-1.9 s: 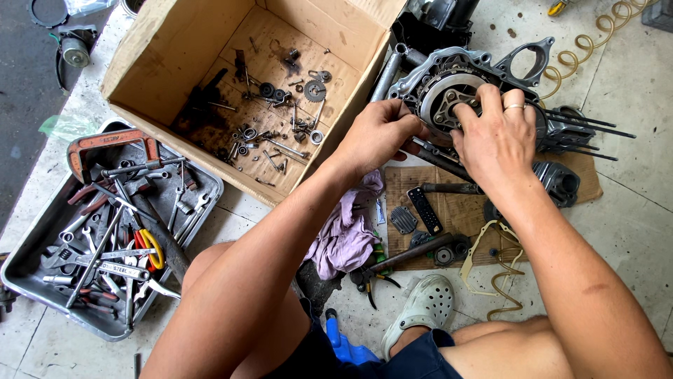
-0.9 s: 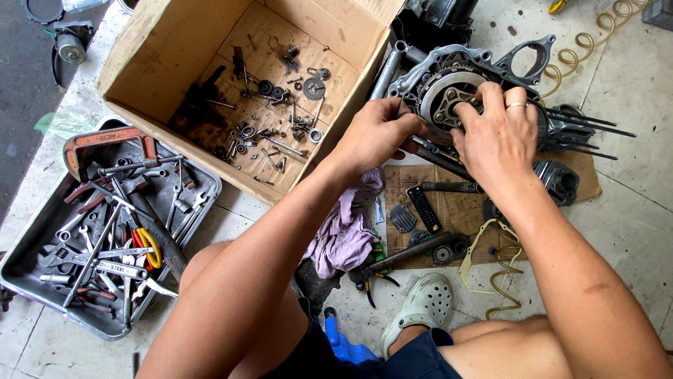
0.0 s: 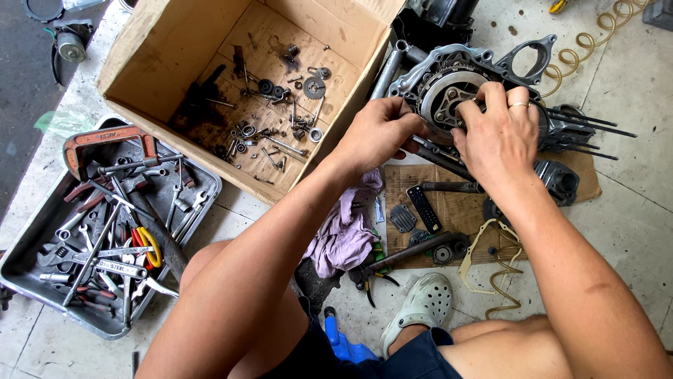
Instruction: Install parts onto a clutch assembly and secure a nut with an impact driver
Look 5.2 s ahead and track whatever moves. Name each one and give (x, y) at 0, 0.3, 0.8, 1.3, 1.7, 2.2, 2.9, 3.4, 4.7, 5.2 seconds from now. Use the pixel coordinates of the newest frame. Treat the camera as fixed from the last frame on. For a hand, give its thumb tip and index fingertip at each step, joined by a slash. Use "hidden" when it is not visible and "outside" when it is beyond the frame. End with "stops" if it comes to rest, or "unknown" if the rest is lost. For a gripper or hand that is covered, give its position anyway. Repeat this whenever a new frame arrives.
small metal washer: hidden hidden hidden hidden hidden hidden (430, 129) (519, 114) (450, 147) (519, 139)
left hand: (422, 125)/(418, 133) (423, 124)/(418, 134) (421, 124)/(418, 134) (423, 126)/(418, 135) (420, 123)/(413, 133) (423, 124)/(417, 134) (423, 103)/(421, 113) (441, 134)/(435, 141) (456, 123)/(454, 139) (484, 151)/(458, 150)
right hand: (460, 135)/(463, 114) (460, 134)/(461, 113) (460, 131)/(466, 120) (465, 111)/(467, 108) (463, 124)/(463, 118) (462, 136)/(460, 113) (439, 140)/(440, 132) (513, 130)/(513, 114) (448, 184)/(448, 170) (505, 156)/(509, 151)

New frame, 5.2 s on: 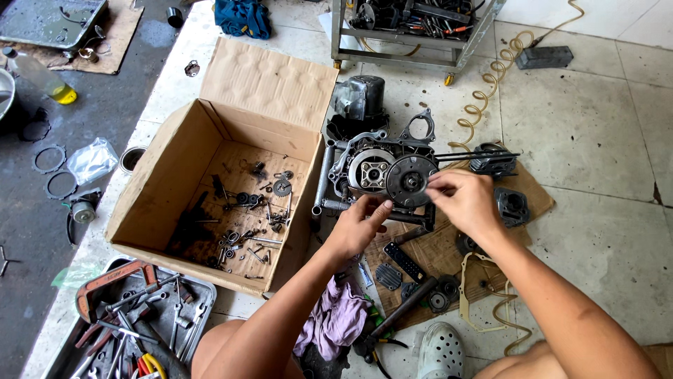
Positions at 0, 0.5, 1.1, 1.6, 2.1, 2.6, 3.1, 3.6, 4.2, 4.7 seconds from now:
small metal washer: (427, 183) (411, 180) (413, 183) hidden hidden hidden hidden hidden hidden hidden
left hand: (395, 200)/(387, 204) (390, 201)/(381, 210) (370, 187)/(362, 194) (245, 199)/(240, 183) (204, 202)/(199, 177) (250, 225)/(250, 216) (208, 246)/(210, 248) (225, 256)/(225, 255) (195, 232)/(188, 225) (207, 237)/(209, 232)
right hand: (426, 198)/(425, 194) (418, 186)/(416, 175) (428, 179)/(428, 169) (319, 271)/(322, 250) (274, 217)/(279, 214) (281, 219)/(283, 215) (277, 212)/(275, 203) (282, 216)/(280, 207) (281, 215)/(283, 211) (284, 216)/(284, 213)

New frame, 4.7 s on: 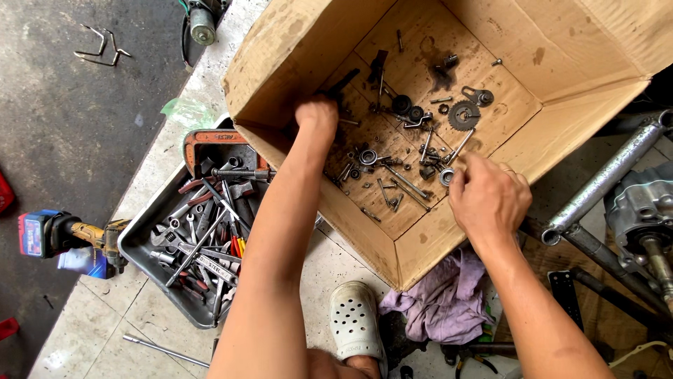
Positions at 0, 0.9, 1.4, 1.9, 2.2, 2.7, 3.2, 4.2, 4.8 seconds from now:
dark metal timing chain: (321, 109) (321, 109) (321, 109) (321, 109) (321, 109) (324, 110) (412, 121) (409, 116) (406, 112)
left hand: (325, 119)/(328, 111) (365, 125)/(365, 125) (373, 133)/(371, 119) (407, 153)/(398, 100) (409, 167)/(417, 123) (366, 136)/(361, 132) (401, 141)/(411, 128) (392, 155)/(408, 145) (404, 148)/(419, 129)
right hand: (458, 179)/(460, 172) (501, 159)/(493, 152) (459, 181)/(465, 178) (458, 184)/(467, 180) (458, 181)/(465, 180) (457, 182)/(464, 178) (458, 184)/(467, 180) (502, 162)/(507, 135) (493, 160)/(486, 145)

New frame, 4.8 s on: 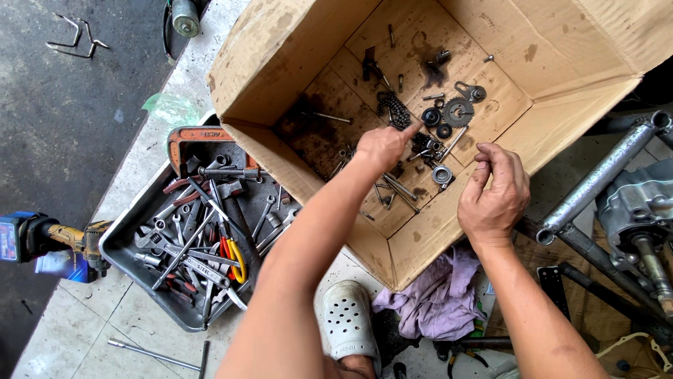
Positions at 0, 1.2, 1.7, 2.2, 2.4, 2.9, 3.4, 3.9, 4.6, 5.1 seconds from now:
dark metal timing chain: (397, 112) (369, 70) (367, 73) stops
dark clutch lock nut: hidden hidden hidden hidden hidden (487, 138) outside outside outside outside
dark clutch lock nut: hidden hidden hidden hidden hidden (498, 117) outside outside outside outside
left hand: (396, 147)/(411, 128) (357, 56)/(356, 49) (370, 36)/(370, 27) (430, 107)/(431, 110) (421, 112)/(424, 115) (510, 110)/(503, 107) outside outside outside outside
right hand: (485, 162)/(478, 147) (461, 163)/(457, 152) (460, 188)/(459, 191) (458, 185)/(453, 185) (454, 184)/(451, 183) (469, 191)/(495, 165) outside outside outside outside

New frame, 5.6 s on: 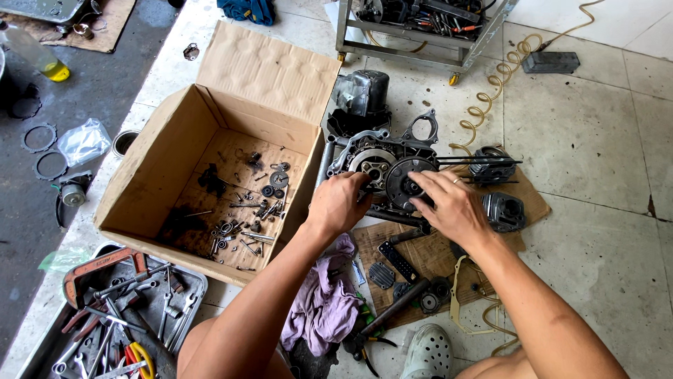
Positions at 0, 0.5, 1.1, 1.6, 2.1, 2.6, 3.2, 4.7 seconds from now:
left hand: (370, 196)/(369, 181) (368, 194)/(367, 181) (368, 193)/(369, 182) (373, 194)/(370, 174) (366, 188)/(365, 172) (367, 189)/(366, 177) (224, 257)/(218, 246) (166, 328)/(164, 332)
right hand: (413, 197)/(418, 188) (433, 203)/(416, 177) (431, 198)/(415, 174) (412, 189)/(406, 171) (413, 194)/(406, 171) (415, 192)/(408, 171) (360, 212)/(352, 197) outside/(23, 368)

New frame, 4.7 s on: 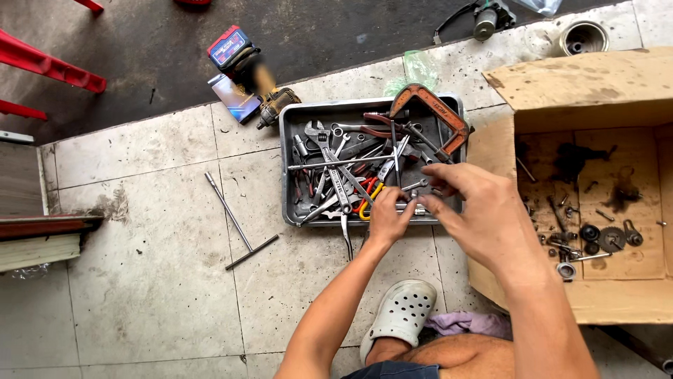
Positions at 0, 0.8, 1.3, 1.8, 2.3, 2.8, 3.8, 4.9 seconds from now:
steel socket: hidden hidden hidden hidden hidden hidden (513, 168) outside
hammer with dark handle: hidden (392, 238) (461, 248) stops
silver locking pliers: (344, 223) (367, 216) (398, 206) (395, 216) stops
yellow and red handled snips: (369, 199) (384, 203) (414, 192) stops
left hand: (414, 203)/(408, 202) (361, 212)/(355, 215) (390, 208)/(383, 214) (347, 187)/(347, 191) (347, 206)/(346, 198) (346, 199)/(343, 197) (520, 170)/(489, 178) outside
right hand: (424, 202)/(424, 171) (377, 167)/(376, 146) (401, 176)/(401, 151) (404, 183)/(401, 159) (406, 190)/(400, 164) (395, 201)/(394, 175) (512, 209)/(525, 201) outside

